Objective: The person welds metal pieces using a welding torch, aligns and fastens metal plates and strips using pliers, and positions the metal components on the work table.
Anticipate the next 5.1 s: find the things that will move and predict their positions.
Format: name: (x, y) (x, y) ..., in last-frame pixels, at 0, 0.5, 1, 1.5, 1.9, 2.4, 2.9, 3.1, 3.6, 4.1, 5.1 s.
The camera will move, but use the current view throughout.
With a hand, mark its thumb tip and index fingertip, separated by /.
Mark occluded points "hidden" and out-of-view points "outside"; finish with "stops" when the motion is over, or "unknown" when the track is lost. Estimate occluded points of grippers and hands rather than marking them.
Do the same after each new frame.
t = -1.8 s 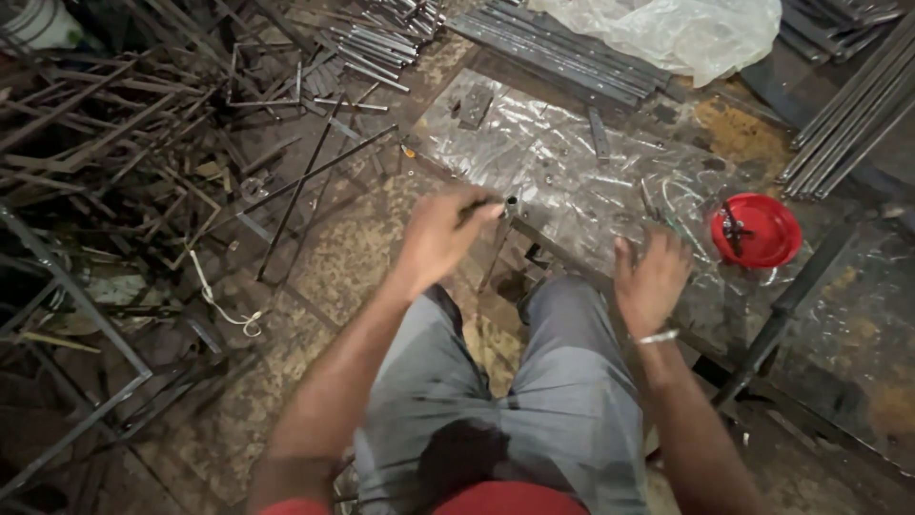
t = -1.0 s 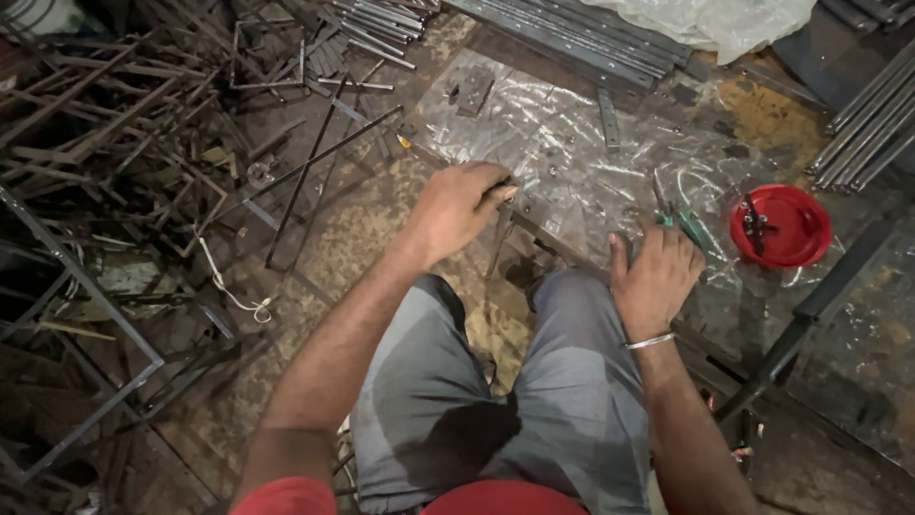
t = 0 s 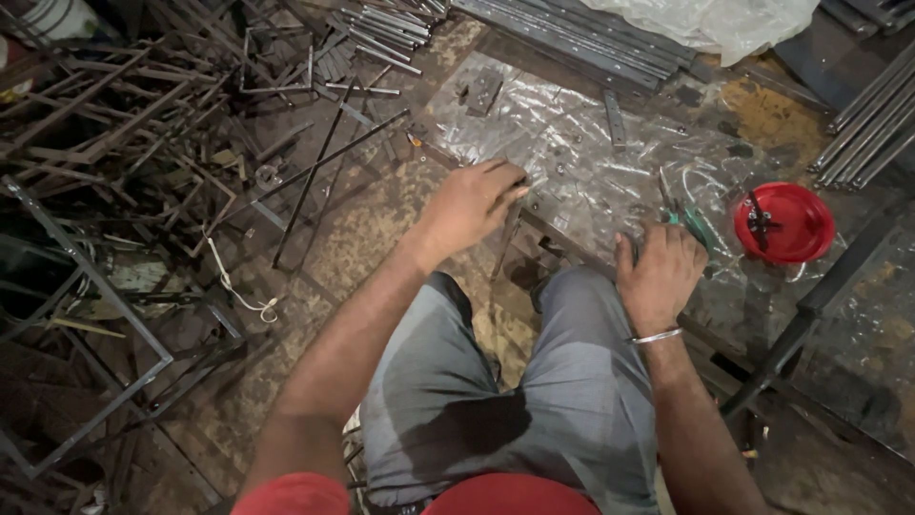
black welding torch: (823, 292) (823, 292) (823, 292) (823, 292) (823, 292) (823, 292) (823, 292) (823, 292) (823, 292) (823, 292) (699, 296)
right hand: (619, 238)/(644, 223) (619, 240)/(644, 226) (617, 239)/(641, 229) (618, 241)/(641, 229) (618, 243)/(641, 229) (617, 243)/(639, 226) (617, 245)/(638, 232) (617, 245)/(637, 232) (675, 265)/(701, 252) (801, 284)/(865, 276) (692, 339)/(697, 342)

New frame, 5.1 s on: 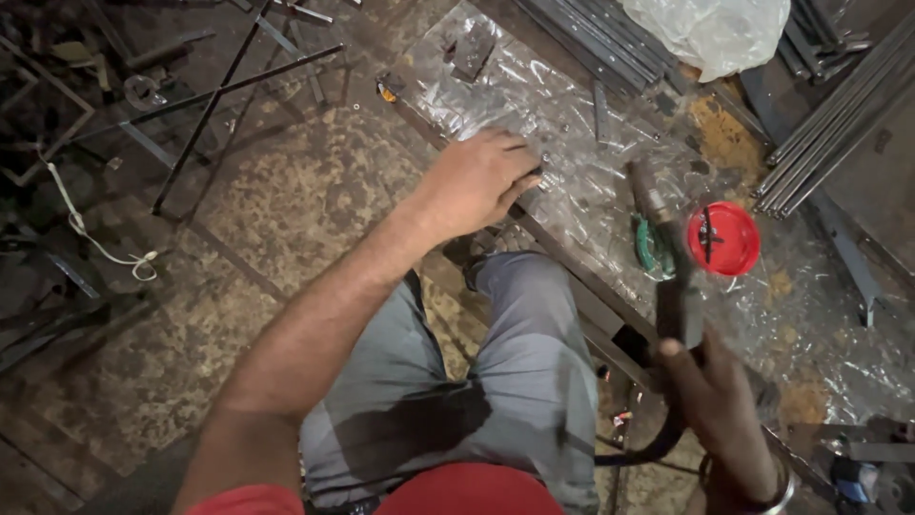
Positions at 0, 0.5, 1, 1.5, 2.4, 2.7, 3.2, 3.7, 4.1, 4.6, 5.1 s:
black welding torch: (678, 303) (629, 311) (608, 312) (607, 310) (621, 309) (616, 318) (606, 328) (583, 329) (580, 325) (574, 323) (576, 319)
right hand: (670, 345)/(670, 346) (630, 351)/(634, 364) (613, 351)/(614, 360) (611, 347)/(615, 358) (621, 350)/(625, 346) (616, 357)/(623, 371) (607, 369)/(625, 339) (577, 366)/(594, 335) (567, 365)/(597, 352) (560, 358)/(595, 339) (564, 355)/(597, 349)

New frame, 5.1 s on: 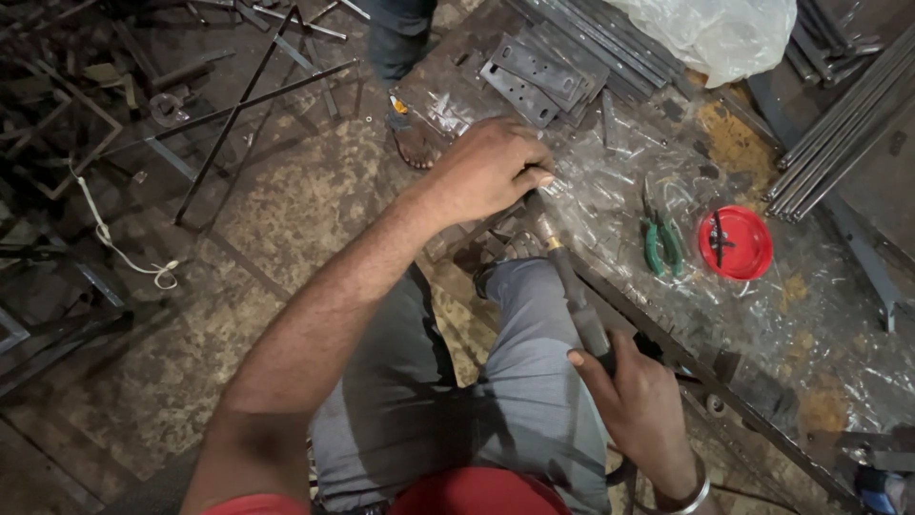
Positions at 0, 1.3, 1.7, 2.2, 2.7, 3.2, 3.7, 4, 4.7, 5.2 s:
black welding torch: (585, 320) (594, 315) (607, 316) (601, 304) (596, 300) (596, 302) (776, 295) (776, 317) (765, 309) (767, 313)
left hand: (552, 184)/(546, 175) (538, 179)/(540, 167) (537, 167)/(534, 157) (539, 175)/(532, 163) (541, 176)/(534, 166) (532, 173)/(532, 164) (535, 175)/(539, 156) (536, 181)/(530, 164) (545, 174)/(520, 156) (535, 184)/(516, 174)
right hand: (574, 356)/(607, 350) (588, 354)/(608, 323) (602, 353)/(619, 312) (597, 336)/(605, 346) (592, 332)/(605, 345) (592, 334)/(598, 336) (753, 314)/(742, 334) (758, 317)/(800, 319) (743, 319)/(776, 325) (739, 328)/(769, 334)

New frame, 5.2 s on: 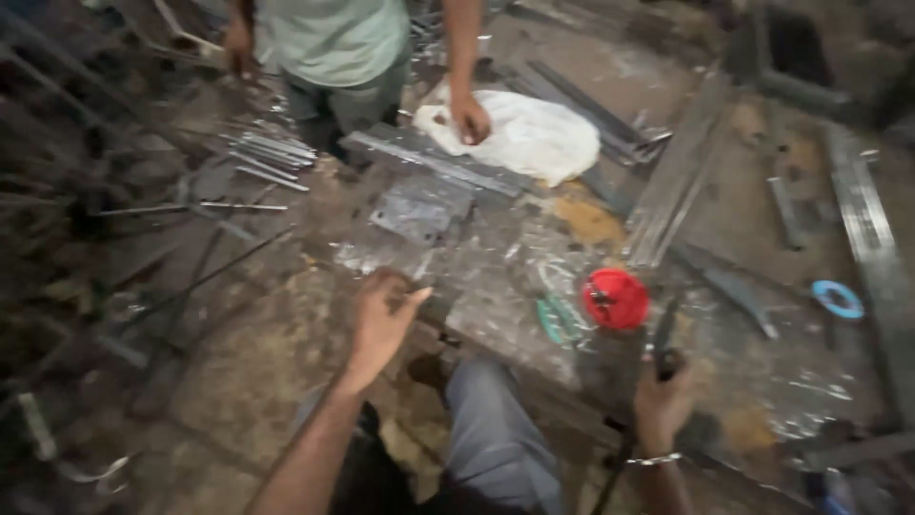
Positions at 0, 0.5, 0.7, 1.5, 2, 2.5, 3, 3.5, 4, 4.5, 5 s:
black welding torch: (663, 336) (674, 336) (668, 335) (675, 333) (687, 345) (592, 306) (587, 331) (627, 329) (623, 342) (583, 322) (548, 319)
left hand: (426, 294)/(410, 291) (439, 294)/(420, 288) (440, 297)/(423, 284) (430, 280)/(414, 272) (478, 383)/(469, 377) (476, 376)/(478, 362) (484, 407)/(482, 398) (534, 388)/(532, 382) (562, 392)/(562, 387) (565, 403)/(563, 384) (549, 406)/(551, 391)
right hand: (649, 357)/(675, 353) (658, 352)/(685, 350) (656, 348)/(683, 344) (662, 349)/(688, 350) (680, 355)/(677, 365) (601, 341)/(600, 344) (617, 327)/(626, 314) (606, 307)/(614, 294) (625, 288)/(631, 279) (600, 361)/(603, 338) (582, 356)/(580, 351)

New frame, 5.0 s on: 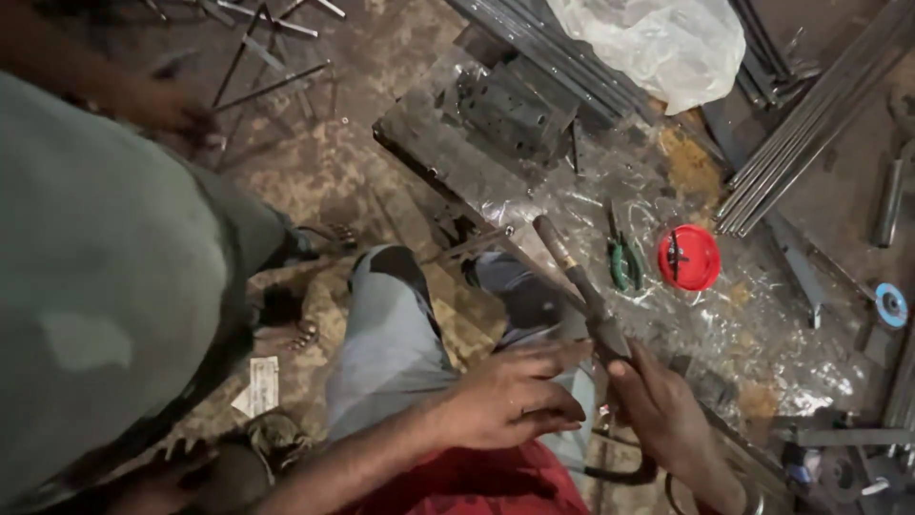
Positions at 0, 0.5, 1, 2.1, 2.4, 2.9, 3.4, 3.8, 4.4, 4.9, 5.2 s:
black welding torch: (606, 332) (595, 333) (586, 334) (709, 321) (750, 350) (735, 359) stops
left hand: (568, 432)/(576, 416) (557, 432)/(562, 412) (556, 435)/(558, 416) (538, 414)/(547, 398) (531, 384)/(536, 368) (487, 265)/(482, 245) (579, 355)/(548, 351) (538, 351)/(513, 364) (554, 376)/(539, 361) (558, 368)/(537, 368) (558, 363)/(533, 371)
right hand: (619, 368)/(616, 354) (612, 365)/(599, 365) (607, 363)/(590, 358) (704, 332)/(701, 338) (732, 342)/(758, 342) (711, 361)/(748, 369) (616, 312)/(648, 295) (606, 301)/(634, 298) (601, 306)/(628, 304) (617, 303)/(633, 306) (621, 304)/(631, 300)

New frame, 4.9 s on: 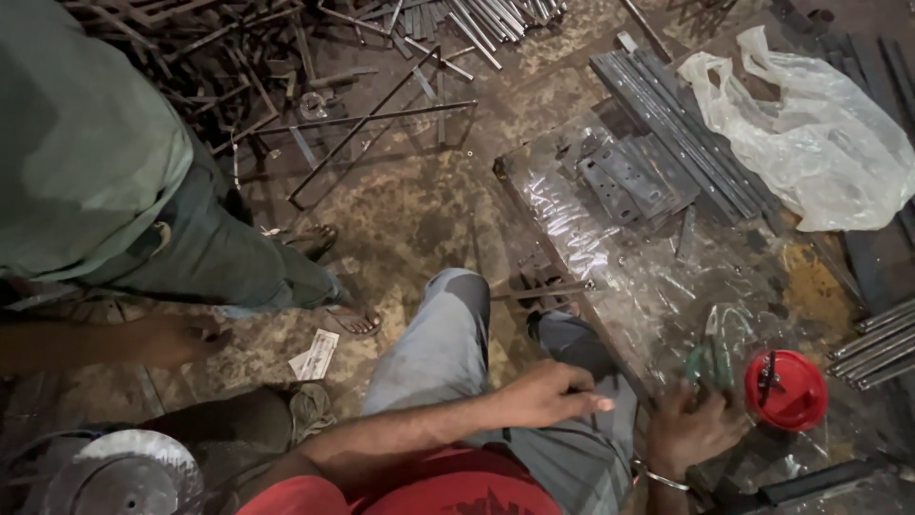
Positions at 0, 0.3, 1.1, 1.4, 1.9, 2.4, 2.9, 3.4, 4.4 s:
left hand: (606, 406)/(583, 405) (608, 401)/(578, 406) (609, 438)/(600, 428) (544, 225)/(551, 221) (610, 361)/(598, 358) (635, 398)/(621, 385) (629, 401)/(614, 383) (606, 424)/(592, 401) (576, 358)/(597, 343)
right hand: (684, 382)/(702, 393) (688, 385)/(701, 386) (673, 380)/(702, 388) (683, 382)/(709, 391) (673, 380)/(710, 387) (684, 384)/(709, 384) (679, 369)/(723, 365) (652, 278)/(688, 239) (635, 283)/(663, 277)

